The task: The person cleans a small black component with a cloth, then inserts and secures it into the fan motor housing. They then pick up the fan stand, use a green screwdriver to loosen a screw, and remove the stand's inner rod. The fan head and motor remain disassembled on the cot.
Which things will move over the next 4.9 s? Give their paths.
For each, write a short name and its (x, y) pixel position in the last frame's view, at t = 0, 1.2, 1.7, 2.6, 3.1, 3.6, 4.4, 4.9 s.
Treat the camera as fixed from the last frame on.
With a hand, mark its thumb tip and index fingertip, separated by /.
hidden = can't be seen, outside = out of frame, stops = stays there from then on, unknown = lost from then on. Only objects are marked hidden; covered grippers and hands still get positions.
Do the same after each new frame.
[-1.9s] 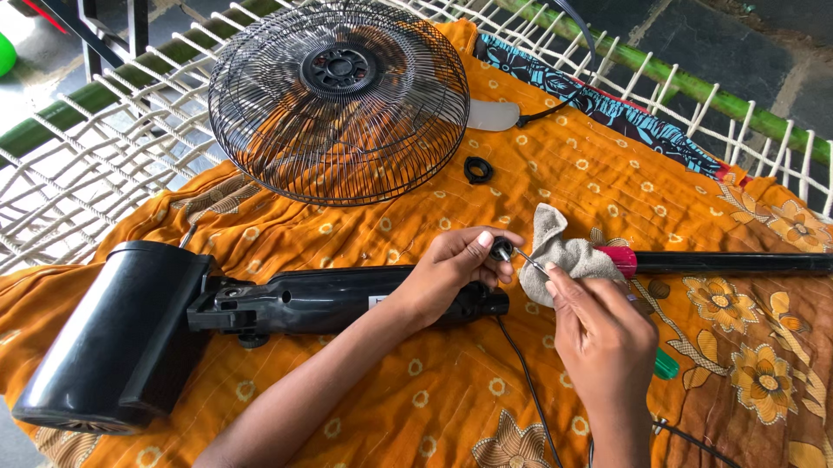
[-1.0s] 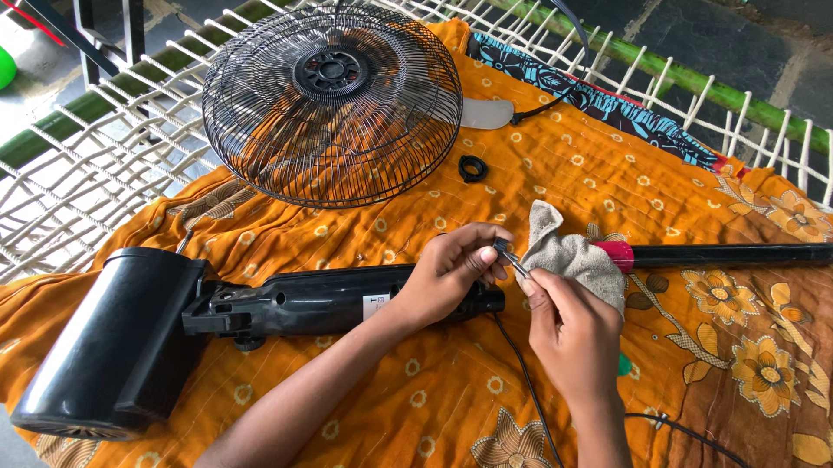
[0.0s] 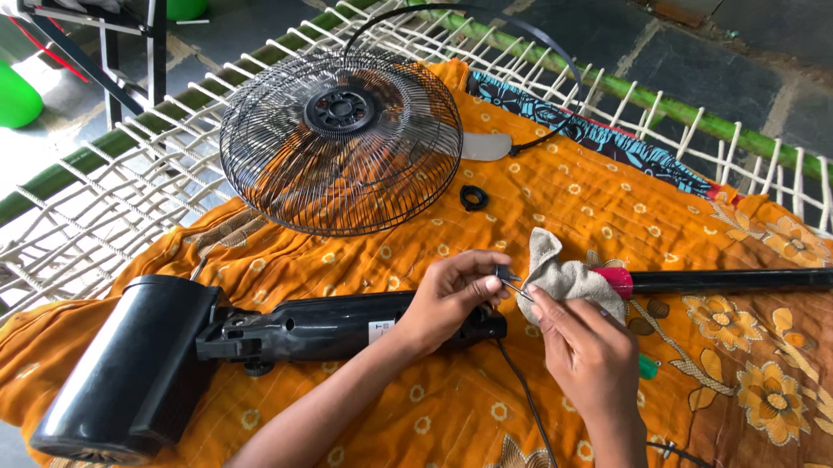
small black knob screw: (505, 274) (509, 281) (504, 277) (507, 287) (509, 283) (489, 276) (506, 289) (513, 302)
green-handled screwdriver: (582, 329) (608, 328) (612, 319) (610, 319) (608, 316) (649, 348) (651, 374) (651, 374)
grey-beige cleaning cloth: (564, 277) (564, 277) (564, 277) (564, 277) (564, 277) (564, 277) (533, 280) (509, 274)
left hand: (500, 280)/(510, 260) (500, 289)/(514, 269) (500, 289)/(508, 258) (489, 295)/(512, 274) (494, 295)/(513, 261) (475, 254)/(502, 273) (494, 275)/(516, 287) (508, 293)/(516, 288)
right hand: (542, 311)/(535, 286) (567, 305)/(555, 293) (570, 304)/(555, 295) (569, 303)/(557, 294) (566, 299)/(560, 293) (640, 321)/(651, 312) (555, 306)/(562, 288) (532, 311)/(530, 291)

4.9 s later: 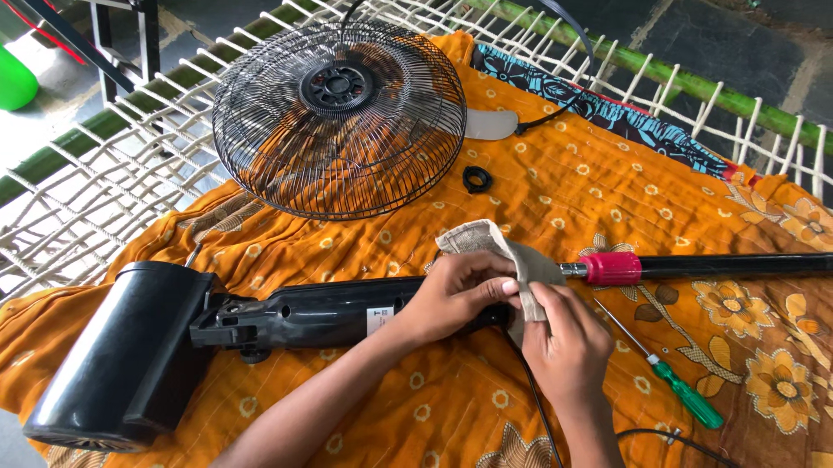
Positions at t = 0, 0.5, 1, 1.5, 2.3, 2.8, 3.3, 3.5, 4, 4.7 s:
small black knob screw: (517, 294) (525, 308) hidden hidden (509, 294) (506, 292) (504, 292) (503, 293) (501, 293) (520, 289)
grey-beige cleaning cloth: (513, 265) (515, 292) (523, 308) (517, 314) (504, 276) (499, 270) (498, 269) (499, 270) (527, 297) (529, 299)
left hand: (512, 284)/(520, 280) (498, 308)/(536, 291) (503, 306)/(532, 292) (510, 305)/(533, 290) (496, 303)/(523, 284) (515, 307)/(499, 286) (513, 272)/(492, 299) (507, 265)/(488, 316) (502, 257)/(490, 305) (511, 301)/(532, 274)
right hand: (536, 302)/(535, 282) (529, 315)/(516, 306) (569, 305)/(531, 320) (541, 309)/(523, 308) (514, 303)/(528, 314) (525, 316)/(516, 302) (532, 309)/(521, 288) (533, 304)/(527, 295) (553, 307)/(564, 292) (550, 296)/(554, 284)

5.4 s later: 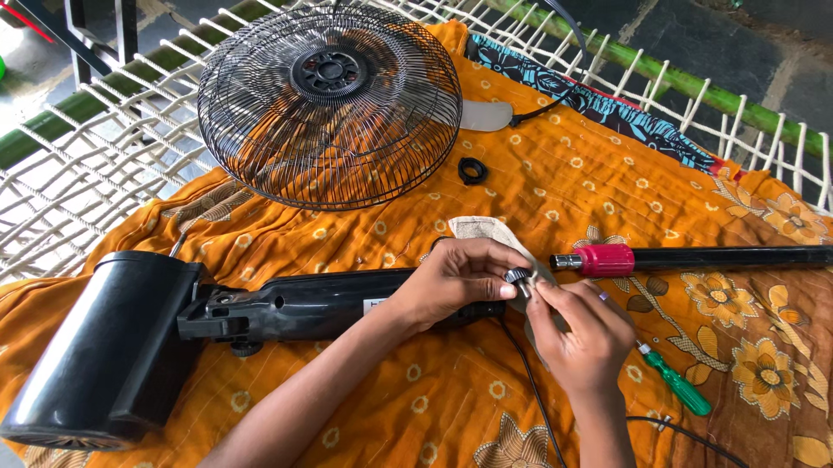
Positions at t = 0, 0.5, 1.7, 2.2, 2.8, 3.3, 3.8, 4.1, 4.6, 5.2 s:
small black knob screw: (518, 278) (519, 278) (507, 269) (503, 251) (515, 268) (516, 274) (511, 274) (512, 273) (510, 268) (517, 270)
grey-beige cleaning cloth: (513, 257) (510, 251) (521, 421) (522, 357) (510, 367) (509, 369) (505, 371) (504, 366) (508, 357) (514, 361)
left hand: (511, 292)/(527, 266) (516, 295)/(526, 267) (503, 274)/(511, 255) (492, 253)/(512, 237) (503, 273)/(516, 249) (507, 289)/(510, 263) (511, 291)/(506, 271) (507, 287)/(505, 268) (507, 280)/(506, 263) (506, 271)/(515, 261)
right hand: (538, 289)/(543, 280) (542, 293)/(537, 284) (606, 333)/(623, 305) (570, 288)/(573, 273) (532, 293)/(545, 282) (531, 295)/(542, 289) (530, 297)/(530, 281) (522, 299)/(535, 285) (543, 291)/(550, 267) (535, 298)/(538, 291)

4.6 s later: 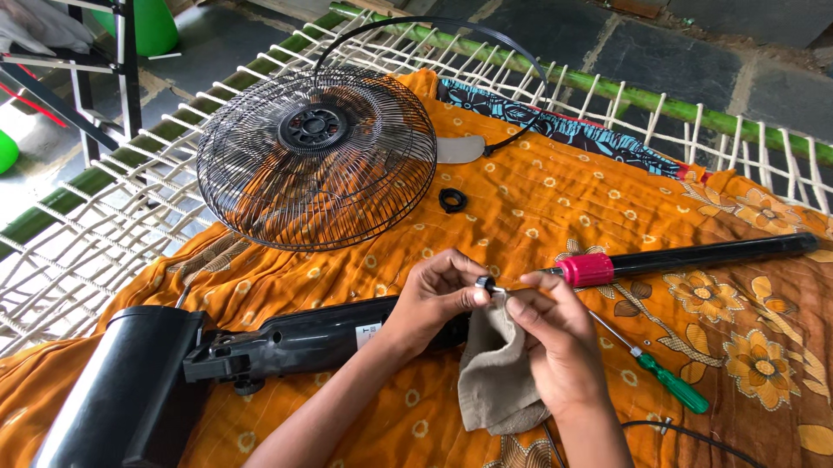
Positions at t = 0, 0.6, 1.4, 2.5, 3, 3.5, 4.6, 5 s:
small black knob screw: (487, 285) (494, 286) (503, 292) (505, 297) (509, 288) (512, 280) (327, 306) (339, 225)
grey-beige cleaning cloth: (496, 371) (497, 372) (496, 372) (498, 378) (499, 368) (495, 379) (427, 411) (377, 348)
left hand: (484, 296)/(483, 280) (483, 288)/(492, 278) (494, 309)/(493, 295) (495, 293)/(498, 289) (498, 249)/(480, 268) (520, 265)/(516, 280) (308, 302)/(331, 285) (325, 217)/(349, 223)
right hand: (520, 303)/(525, 280) (510, 309)/(511, 302) (511, 311)/(534, 287) (508, 307)/(513, 289) (504, 301)/(516, 284) (518, 304)/(532, 288) (410, 348)/(418, 332) (355, 283)/(360, 267)

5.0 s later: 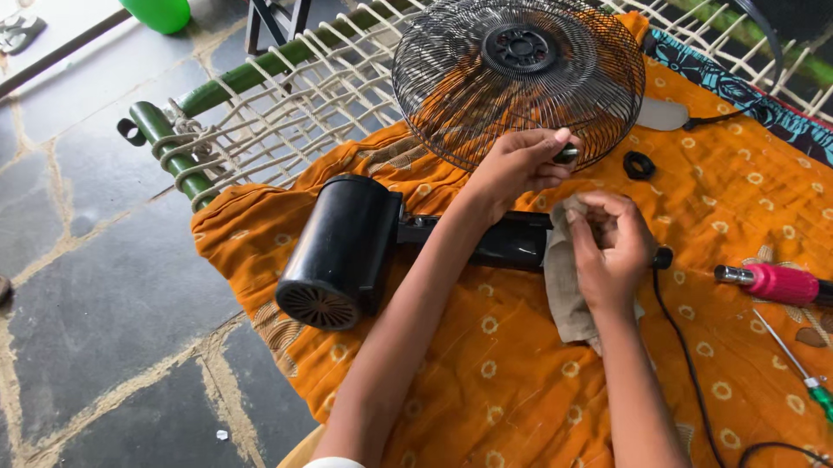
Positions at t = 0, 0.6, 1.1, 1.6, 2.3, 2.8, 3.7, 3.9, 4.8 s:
small black knob screw: (565, 153) (612, 188) (625, 202) (627, 203) (639, 207) (642, 211) (646, 218) (629, 217) (638, 202)
grey-beige cleaning cloth: (573, 279) (591, 270) (599, 282) (603, 280) (609, 282) (607, 283) (606, 286) (603, 289) (623, 270)
left hand: (560, 140)/(571, 155) (613, 168)/(620, 176) (626, 188)/(632, 186) (630, 187)/(631, 186) (643, 192)/(631, 194) (649, 201)/(634, 196) (639, 204)/(639, 205) (637, 199)/(635, 206) (639, 191)/(637, 189)
right hand: (572, 213)/(588, 200) (618, 211)/(645, 200) (637, 211)/(652, 201) (637, 211)/(654, 200) (645, 213)/(662, 206) (650, 216)/(674, 206) (647, 221)/(659, 222) (638, 227)/(649, 225) (633, 218)/(647, 212)

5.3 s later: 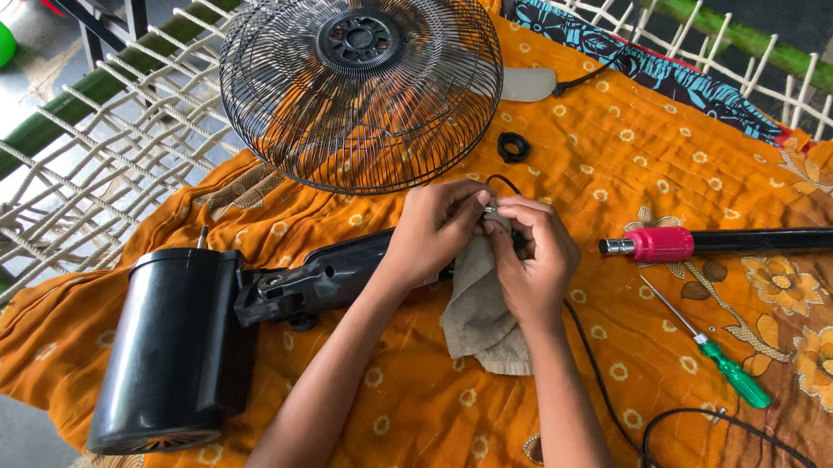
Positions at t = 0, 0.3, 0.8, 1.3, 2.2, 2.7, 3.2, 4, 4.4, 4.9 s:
small black knob screw: (488, 209) (488, 207) (499, 203) (487, 198) (467, 191) (499, 235) (551, 228) (530, 242) stops
grey-beige cleaning cloth: (482, 303) (485, 308) (476, 307) (470, 305) (509, 318) (639, 341) stops
left hand: (485, 199)/(491, 200) (493, 216)/(494, 200) (499, 219)/(497, 211) (481, 200)/(483, 206) (459, 195)/(469, 178) (490, 230)/(502, 184) (476, 208)/(477, 200) (483, 199)/(483, 192) stops
right hand: (494, 220)/(503, 210) (502, 219)/(512, 208) (494, 227)/(515, 192) (493, 220)/(496, 212) (556, 255)/(556, 239) (493, 256)/(492, 215) (554, 239)/(546, 209) (513, 252)/(538, 240) (525, 224)/(552, 254) (520, 256)/(527, 229)

